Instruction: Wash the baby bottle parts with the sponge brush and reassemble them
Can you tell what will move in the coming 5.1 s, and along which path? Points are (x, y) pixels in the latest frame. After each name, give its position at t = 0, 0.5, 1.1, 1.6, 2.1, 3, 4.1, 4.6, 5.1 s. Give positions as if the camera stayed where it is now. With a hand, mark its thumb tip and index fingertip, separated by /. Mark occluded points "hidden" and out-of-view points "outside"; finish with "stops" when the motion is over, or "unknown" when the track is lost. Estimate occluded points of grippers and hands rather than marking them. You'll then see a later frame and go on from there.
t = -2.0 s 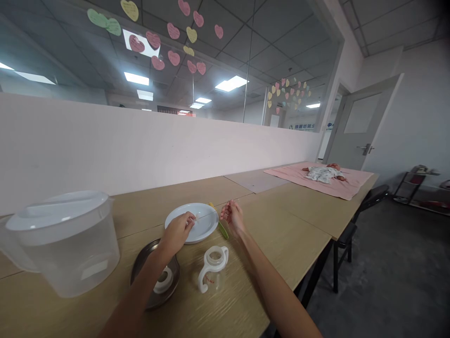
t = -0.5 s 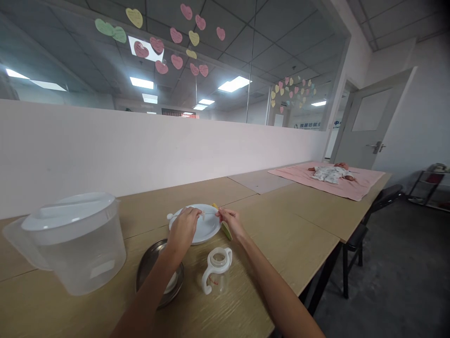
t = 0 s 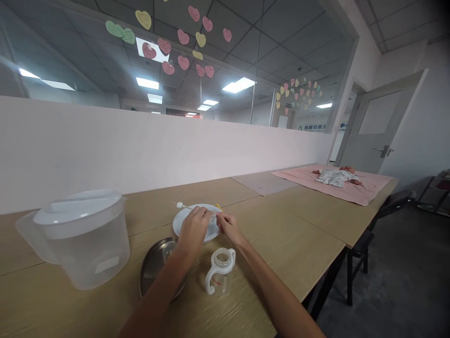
bottle straw with clear disc and white weight ball: (200, 210) (197, 206) (203, 204) (191, 201) (198, 214) (190, 226) (224, 224) (227, 238) (223, 255)
left hand: (206, 218)/(211, 217) (200, 212)/(207, 210) (197, 206)/(203, 206) (189, 197)/(190, 197) (198, 215)/(203, 215) (185, 225)/(190, 225) (228, 222)/(228, 223) (226, 244)/(227, 247) (223, 255)/(222, 255)
right hand: (217, 213)/(221, 226) (231, 204)/(236, 216) (243, 201)/(247, 213) (245, 206)/(246, 216) (238, 208)/(240, 219) (237, 209)/(239, 219) unknown

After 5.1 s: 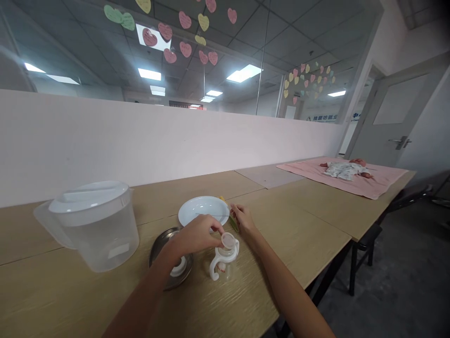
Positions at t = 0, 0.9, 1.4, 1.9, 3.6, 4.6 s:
bottle straw with clear disc and white weight ball: (227, 244) (221, 247) (218, 249) (218, 249) hidden hidden
white screw collar with nipple: (179, 267) (179, 267) (179, 267) (175, 254) (239, 218) (232, 212)
right hand: (231, 204)/(231, 213) (231, 206)/(231, 216) (235, 205)/(232, 215) (236, 204)/(234, 216) (233, 219)/(234, 212) (226, 216)/(231, 203)

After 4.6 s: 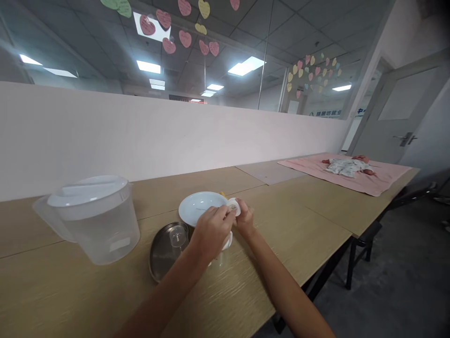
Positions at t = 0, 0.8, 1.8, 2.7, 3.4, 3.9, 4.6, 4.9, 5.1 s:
white screw collar with nipple: (233, 207) (233, 209) (224, 232) (223, 232) (220, 231) (221, 233) (220, 237) stops
clear baby bottle with white handles: (222, 253) (219, 253) (215, 253) (214, 254) stops
left hand: (225, 218)/(232, 217) (220, 239)/(218, 248) (215, 240)/(226, 223) (217, 230)/(225, 221) (216, 222)/(222, 210) (214, 230)/(224, 215) (217, 233)/(224, 226) unknown
right hand: (226, 211)/(232, 199) (226, 214)/(230, 204) (220, 241)/(219, 228) (217, 240)/(218, 228) (212, 244)/(217, 223) (214, 241)/(214, 227) (212, 244)/(214, 232) (210, 248)/(215, 234) (210, 252)/(213, 226)

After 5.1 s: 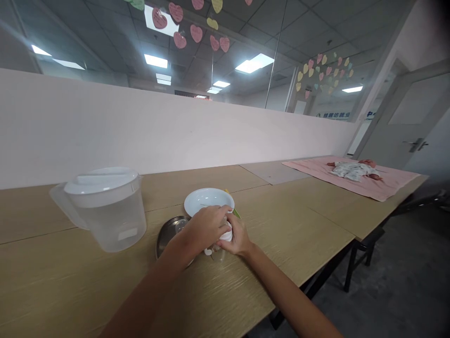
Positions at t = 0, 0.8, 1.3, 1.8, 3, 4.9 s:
left hand: (226, 225)/(231, 220) (220, 228)/(238, 216) (227, 220)/(234, 210) (227, 222)/(235, 209) (223, 224)/(232, 225) (182, 228)/(179, 225)

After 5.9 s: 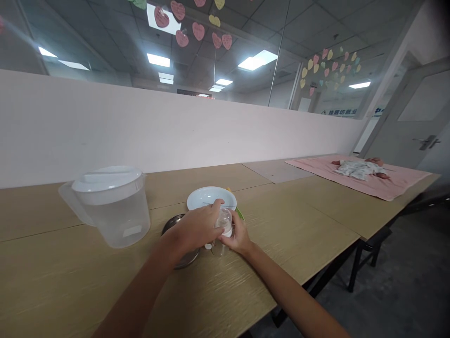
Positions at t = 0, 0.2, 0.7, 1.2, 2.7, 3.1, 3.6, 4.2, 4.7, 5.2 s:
clear bottle cap: (224, 219) (224, 219) (224, 218) (222, 217) (223, 218) (222, 218) (222, 219) (223, 219) (223, 218) (204, 194)
left hand: (221, 226)/(224, 211) (221, 226)/(223, 218) (223, 229)/(227, 207) (229, 221)/(230, 202) (224, 221)/(231, 206) (226, 222)/(230, 208) (225, 222)/(230, 210) (217, 228)/(232, 203) (217, 228)/(233, 207) (200, 200)/(211, 186)
right hand: (216, 237)/(223, 212) (216, 237)/(223, 211) (216, 238)/(225, 209) (216, 239)/(225, 208) (215, 239)/(227, 207) (215, 238)/(227, 208) (215, 237)/(227, 208) (215, 237)/(218, 213) (214, 235)/(218, 224) (214, 236)/(216, 221)

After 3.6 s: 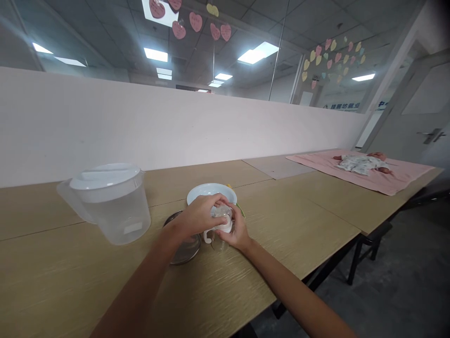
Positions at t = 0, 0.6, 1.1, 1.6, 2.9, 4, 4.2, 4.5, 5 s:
white screw collar with nipple: (224, 223) (224, 222) (224, 222) (221, 220) (222, 221) (221, 222) (220, 221) (222, 222) (221, 210)
clear bottle cap: (222, 215) (223, 216) (223, 214) (204, 190) hidden hidden hidden hidden hidden
left hand: (225, 219)/(230, 207) (217, 225)/(232, 199) (217, 224)/(233, 203) (200, 197)/(211, 182) (220, 215)/(233, 208) (223, 212)/(223, 210) (218, 209)/(219, 213) (221, 208)/(215, 213) (219, 196)/(209, 210)
right hand: (215, 233)/(227, 204) (215, 233)/(218, 210) (214, 231)/(218, 221) stops

